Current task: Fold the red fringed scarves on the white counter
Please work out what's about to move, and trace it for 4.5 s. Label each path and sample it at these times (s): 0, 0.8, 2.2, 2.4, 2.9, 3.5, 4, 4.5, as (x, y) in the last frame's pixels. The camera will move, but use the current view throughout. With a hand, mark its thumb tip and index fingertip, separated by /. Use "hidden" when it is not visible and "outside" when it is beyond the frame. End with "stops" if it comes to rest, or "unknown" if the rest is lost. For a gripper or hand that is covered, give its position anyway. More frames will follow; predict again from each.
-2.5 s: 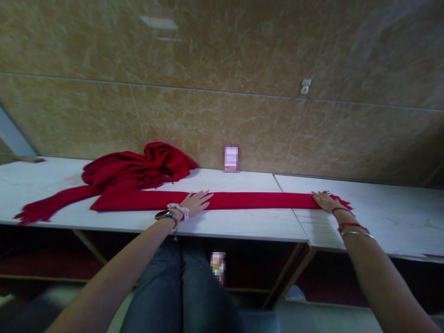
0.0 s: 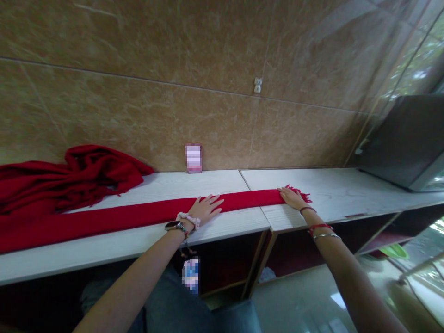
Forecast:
left hand: (221, 210)/(224, 201) (189, 212)/(193, 203) (105, 219)/(121, 206) (96, 221)/(121, 208) (93, 223)/(116, 207) (106, 224)/(127, 210) (103, 226)/(128, 212) (137, 207)/(145, 199)
right hand: (282, 193)/(277, 189) (243, 201)/(237, 195) (221, 198)/(213, 196) (185, 211)/(177, 204) (183, 214)/(171, 210) (181, 215)/(169, 211) (185, 213)/(171, 212) (151, 213)/(149, 205)

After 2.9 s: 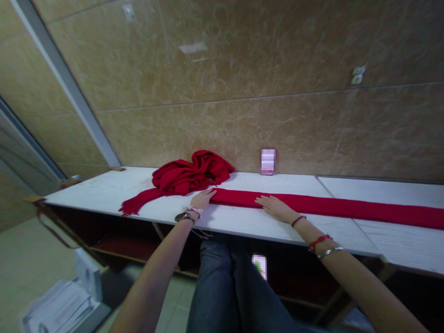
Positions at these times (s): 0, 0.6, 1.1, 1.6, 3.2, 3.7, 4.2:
long red fringed scarf: (251, 199) (249, 199) (249, 199) (251, 198) (241, 202) stops
left hand: (206, 200)/(216, 192) (213, 203)/(223, 196) (210, 204)/(223, 198) (229, 195)/(233, 190) unknown
right hand: (264, 209)/(253, 203) (262, 209)/(252, 203) (264, 208)/(252, 204) (241, 202)/(237, 195) (247, 207)/(243, 201) stops

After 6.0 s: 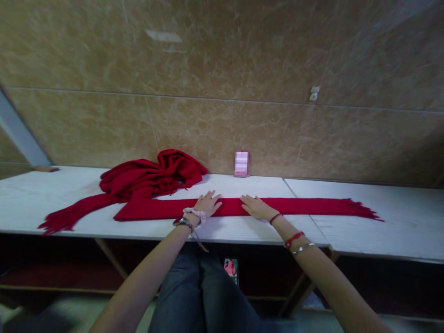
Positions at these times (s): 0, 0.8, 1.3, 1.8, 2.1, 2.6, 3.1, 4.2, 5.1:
long red fringed scarf: (228, 206) (219, 207) (214, 206) (213, 205) (213, 207) (212, 206) (215, 205) (216, 206) (219, 208)
left hand: (219, 204)/(219, 197) (186, 208)/(190, 202) (248, 208)/(250, 201) (245, 208)/(249, 201) (261, 205)/(264, 200) (280, 212)/(279, 203) (276, 207)/(274, 203) (193, 202)/(202, 196) (206, 207)/(208, 200)
right hand: (244, 207)/(241, 199) (280, 210)/(275, 202) (293, 208)/(287, 201) (314, 201)/(310, 196) (284, 205)/(279, 199) (324, 203)/(319, 199) (329, 200)/(324, 196) (245, 207)/(241, 200) (274, 205)/(271, 201)

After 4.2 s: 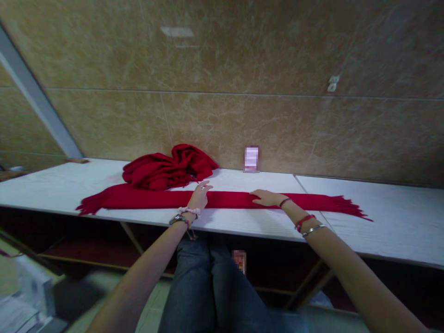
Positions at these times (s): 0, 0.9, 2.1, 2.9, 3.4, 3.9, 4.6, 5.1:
left hand: (204, 194)/(212, 189) (216, 199)/(218, 192) (202, 203)/(206, 196) (196, 201)/(199, 194) (189, 201)/(200, 197) (162, 188)/(170, 183) (150, 204)/(157, 194) (206, 209)/(216, 200)
right hand: (253, 201)/(249, 194) (283, 200)/(280, 196) (296, 202)/(292, 197) (280, 199)/(279, 196) (298, 200)/(291, 199) (291, 194)/(289, 195) (272, 200)/(263, 196) (291, 196)/(287, 195)

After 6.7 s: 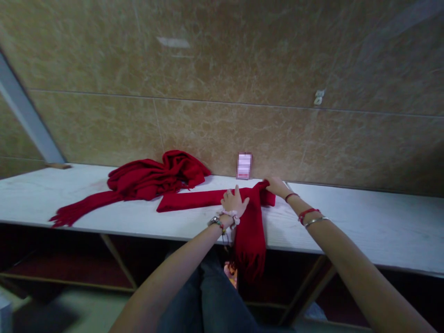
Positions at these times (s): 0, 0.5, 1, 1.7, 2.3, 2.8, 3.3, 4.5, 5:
long red fringed scarf: (210, 198) (210, 198) (222, 203) (253, 201) (230, 202) (233, 200) (231, 200) (225, 200) (223, 200)
left hand: (253, 204)/(247, 193) (242, 192)/(248, 180) (207, 161)/(212, 159) (190, 165)/(201, 166) (166, 206)/(181, 196) (228, 208)/(232, 201) (218, 203)/(221, 196) (249, 205)/(251, 198) (250, 205)/(251, 198)
right hand: (267, 186)/(263, 184) (259, 188)/(254, 185) (262, 187)/(258, 183) (272, 207)/(265, 197) (294, 210)/(279, 203) (276, 197)/(272, 191) (259, 204)/(255, 197) (302, 201)/(298, 196) (326, 200)/(326, 194)

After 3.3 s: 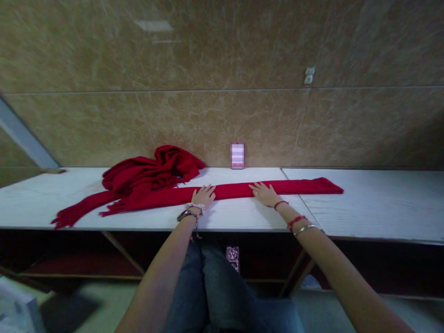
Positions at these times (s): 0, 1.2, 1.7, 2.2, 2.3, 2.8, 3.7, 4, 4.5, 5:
long red fringed scarf: (225, 191) (220, 192) (219, 192) (217, 192) (217, 192) (212, 193) (208, 188) (217, 186) stops
left hand: (213, 195)/(216, 188) (243, 194)/(246, 188) (244, 194)/(246, 188) (244, 193)/(244, 188) (244, 193)/(244, 188) (242, 190)/(243, 189) (243, 182)/(246, 181) (214, 193)/(213, 186) (215, 192)/(216, 185) unknown
right hand: (254, 193)/(250, 186) (296, 186)/(292, 181) (319, 183)/(319, 178) (318, 171)/(317, 172) (314, 169)/(310, 168) (258, 182)/(257, 186) (249, 197)/(243, 195) (264, 194)/(258, 188) (235, 205)/(233, 208) (267, 188)/(265, 192)

